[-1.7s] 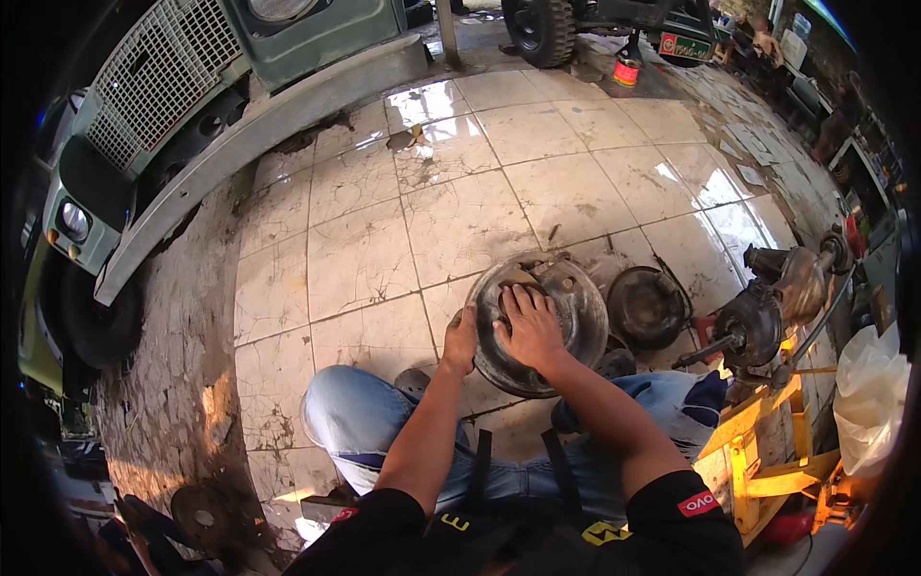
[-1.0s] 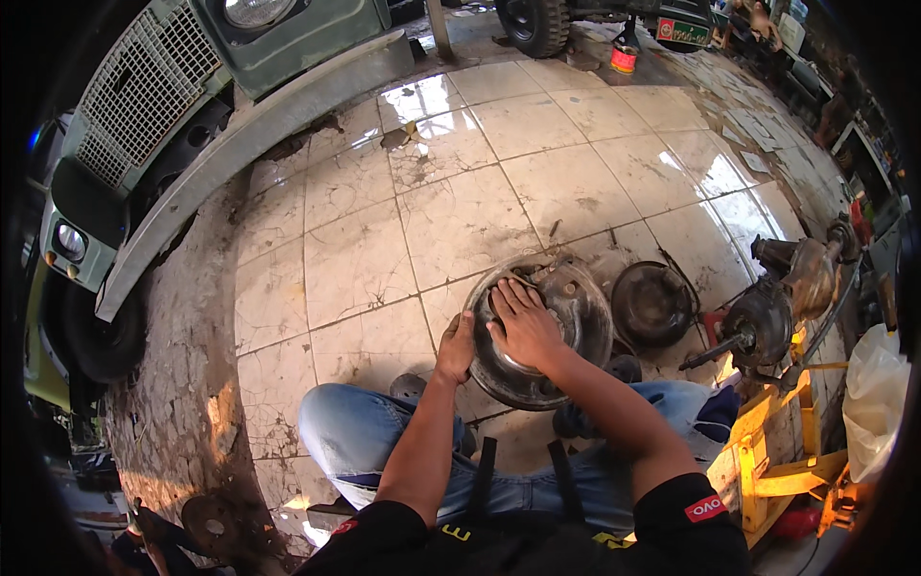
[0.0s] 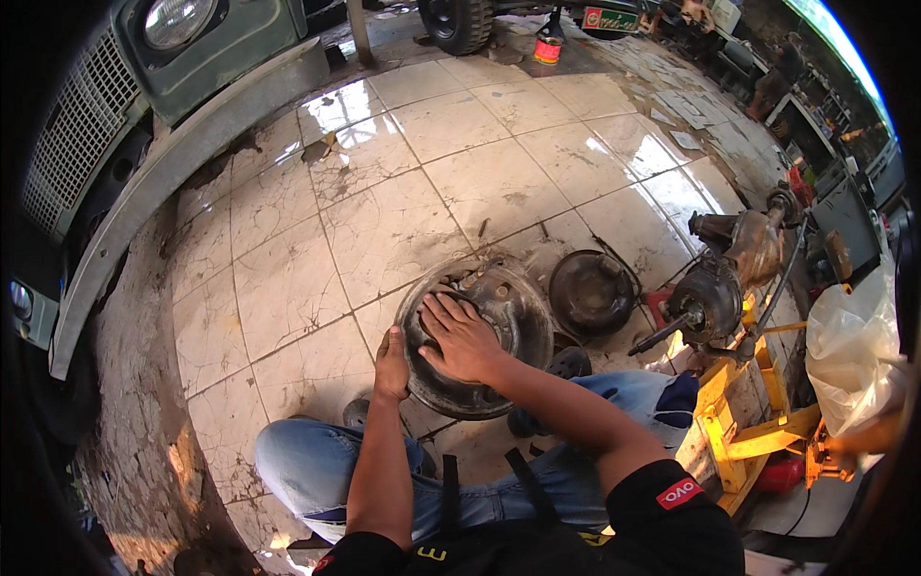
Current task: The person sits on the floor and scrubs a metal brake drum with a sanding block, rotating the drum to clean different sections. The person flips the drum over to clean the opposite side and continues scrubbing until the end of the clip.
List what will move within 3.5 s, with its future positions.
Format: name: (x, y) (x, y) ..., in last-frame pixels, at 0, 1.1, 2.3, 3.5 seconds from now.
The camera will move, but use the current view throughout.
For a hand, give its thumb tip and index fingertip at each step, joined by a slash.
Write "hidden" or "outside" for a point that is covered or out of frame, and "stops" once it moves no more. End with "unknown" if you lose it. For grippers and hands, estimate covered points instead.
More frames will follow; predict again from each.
brown piece of sandpaper: (436, 298) (432, 305) (458, 325) (464, 292)
left hand: (392, 324)/(402, 325) (392, 324)/(405, 324) (393, 319)/(413, 319) (410, 318)/(422, 324)
right hand: (424, 349)/(426, 307) (421, 354)/(426, 311) (456, 362)/(447, 330) (438, 341)/(449, 299)

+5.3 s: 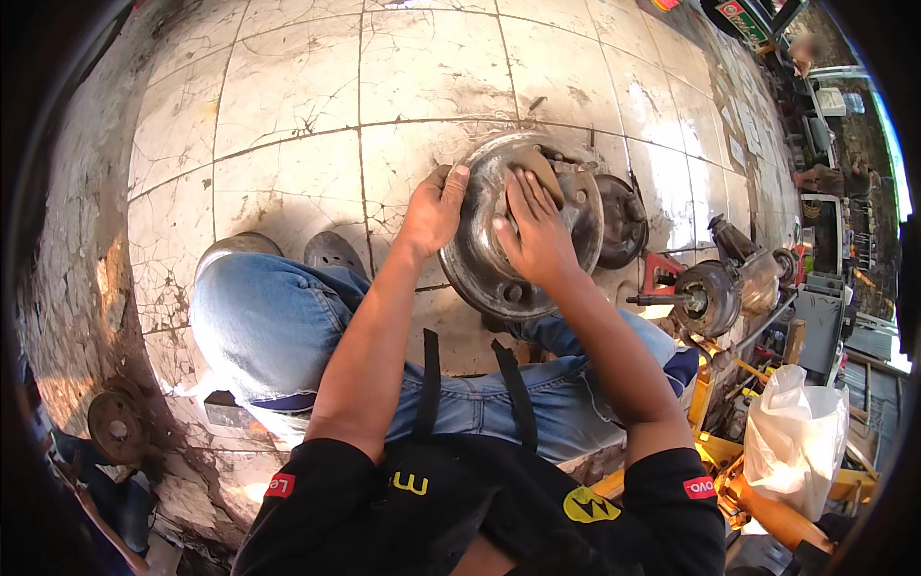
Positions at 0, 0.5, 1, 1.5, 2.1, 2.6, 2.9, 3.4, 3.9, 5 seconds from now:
brown piece of sandpaper: (537, 171) (535, 166) (534, 170) (537, 173) (535, 177) (525, 161) (524, 164) (521, 160) (514, 168) (529, 175)
right hand: (498, 220)/(515, 174) (491, 210)/(510, 167) (485, 216)/(505, 171) (488, 216)/(515, 166) (490, 219)/(516, 172) (469, 195)/(505, 155) (471, 194)/(505, 156) (465, 197)/(494, 157) (482, 205)/(500, 161) (503, 210)/(516, 168)

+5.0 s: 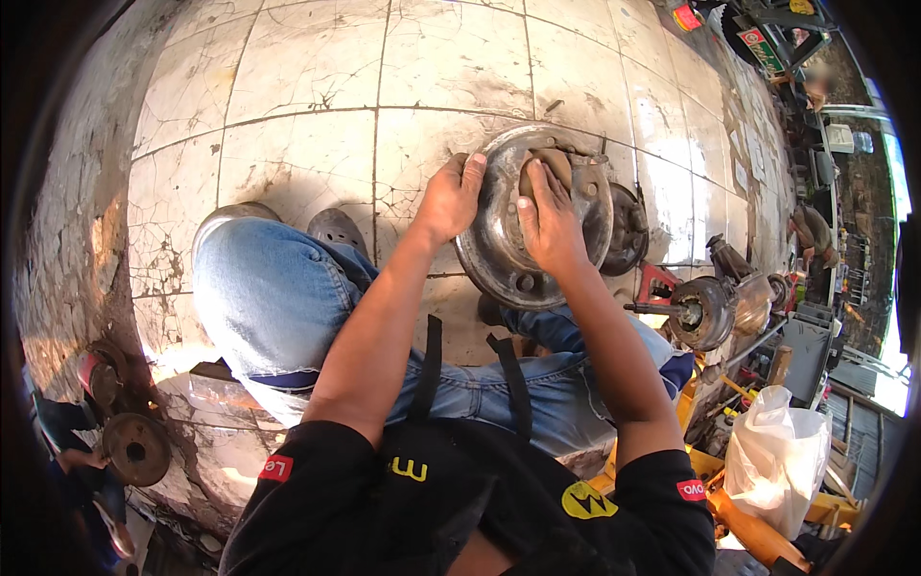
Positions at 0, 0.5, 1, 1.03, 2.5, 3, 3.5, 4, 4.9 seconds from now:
brown piece of sandpaper: (548, 168) (542, 153) (538, 148) (534, 150) (547, 139) (538, 153) (557, 147) (567, 167) (560, 179)
left hand: (480, 153)/(470, 160) (475, 153)/(464, 158) (480, 144)/(465, 153) (477, 145)/(465, 155) (468, 143)/(456, 154) (480, 136)/(471, 141) (489, 138)/(477, 150) (496, 140)/(477, 150) (493, 150)/(475, 161)
right hand: (520, 200)/(536, 160) (506, 181)/(533, 144) (505, 188)/(519, 146) (505, 188)/(518, 146) (537, 183)/(531, 147) (536, 204)/(528, 161) (545, 191)/(540, 149) (542, 203)/(542, 166) (529, 214)/(536, 176)

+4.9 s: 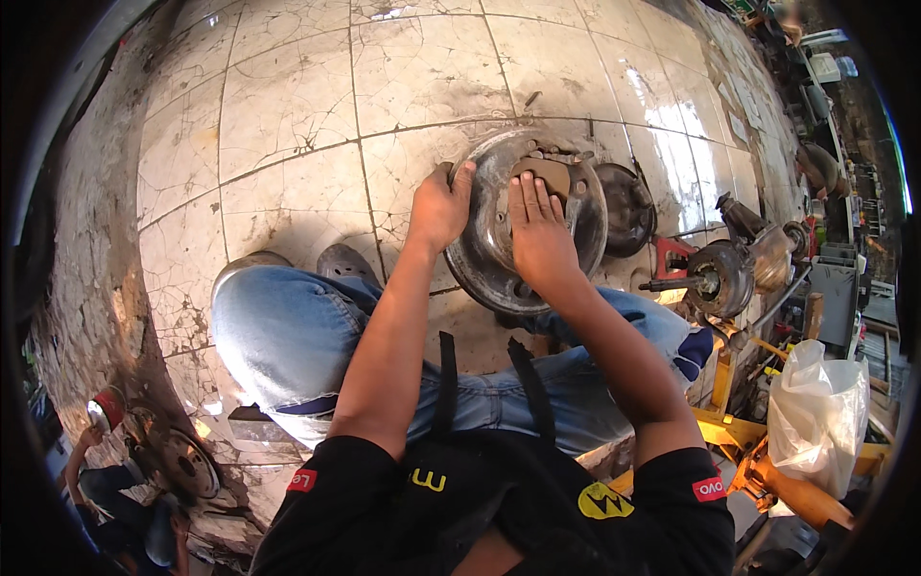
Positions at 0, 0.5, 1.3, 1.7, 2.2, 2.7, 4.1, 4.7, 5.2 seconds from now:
brown piece of sandpaper: (544, 176) (544, 165) (548, 165) (532, 175) (535, 174) (517, 203) (471, 130) (464, 128) (478, 123)
left hand: (470, 162)/(457, 175) (474, 163)/(461, 177) (472, 164)/(457, 176) (463, 163)/(452, 179) (467, 161)/(456, 177) (463, 159)/(457, 174) (476, 185)/(467, 177) (471, 182)/(458, 176) (479, 189)/(474, 178)
right hand: (520, 217)/(519, 177) (520, 213)/(521, 172) (524, 215)/(520, 169) (510, 225)/(507, 178) (514, 218)/(509, 170) (500, 250)/(499, 201) (460, 142)/(464, 138) (474, 140)/(469, 128) (511, 162)/(478, 127)

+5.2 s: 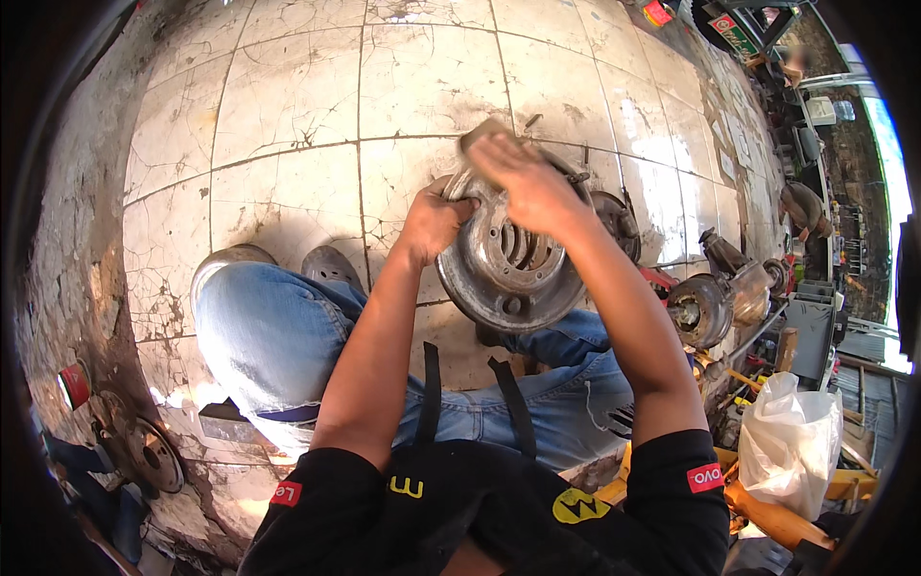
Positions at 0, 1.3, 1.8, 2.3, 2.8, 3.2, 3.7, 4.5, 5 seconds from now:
brown piece of sandpaper: (485, 141) (509, 142) (516, 135) (482, 152) (477, 145) (481, 143) (483, 147) (482, 139) (483, 146)
right hand: (513, 183)/(484, 145) (519, 174)/(494, 134) (515, 172)/(508, 130) (493, 189)/(485, 146) (493, 173)/(475, 133) (507, 184)/(471, 135) (512, 183)/(475, 140) (502, 192)/(478, 144) (496, 197)/(473, 153)

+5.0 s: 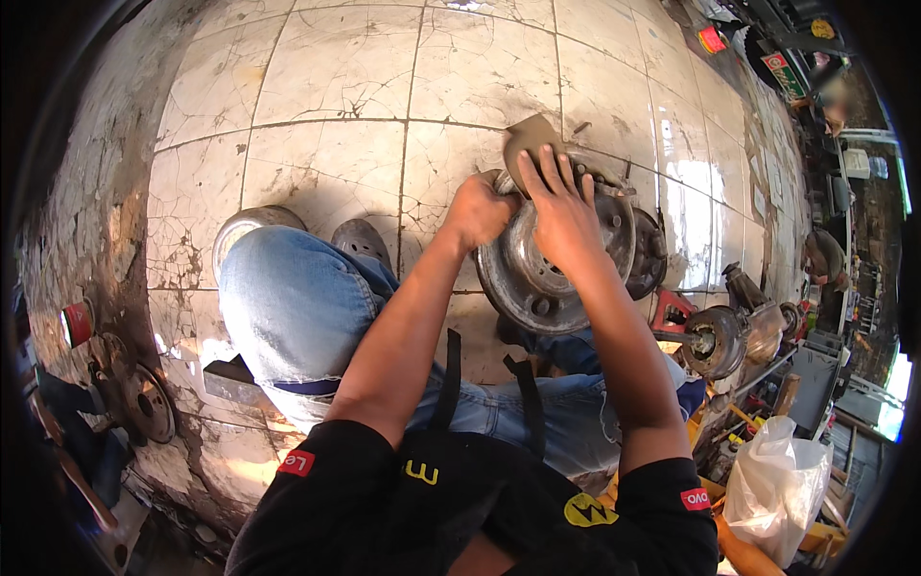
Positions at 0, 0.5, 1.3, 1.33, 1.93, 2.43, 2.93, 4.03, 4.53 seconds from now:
round metal brake drum plate: (554, 248) (560, 251) (561, 250) (561, 251) (558, 248) (552, 243) (561, 246) (546, 241) (538, 235)
brown piece of sandpaper: (532, 145) (531, 152) (540, 148) (539, 148) hidden hidden (495, 194) (457, 177) (455, 172)
left hand: (518, 201)/(515, 188) (528, 207)/(522, 196) (534, 207)/(527, 195) (534, 208)/(526, 196) (530, 201)/(527, 194) (507, 122)/(501, 147) (483, 196)/(481, 169) (455, 191)/(468, 193) (457, 191)/(476, 194)
right hand: (544, 198)/(528, 151) (547, 179)/(533, 153) (557, 178)/(534, 152) (559, 177)/(535, 153) (579, 173)/(571, 146) (575, 275)/(578, 226) (572, 284)/(559, 246) (490, 282)/(538, 241) (490, 245)/(531, 218)

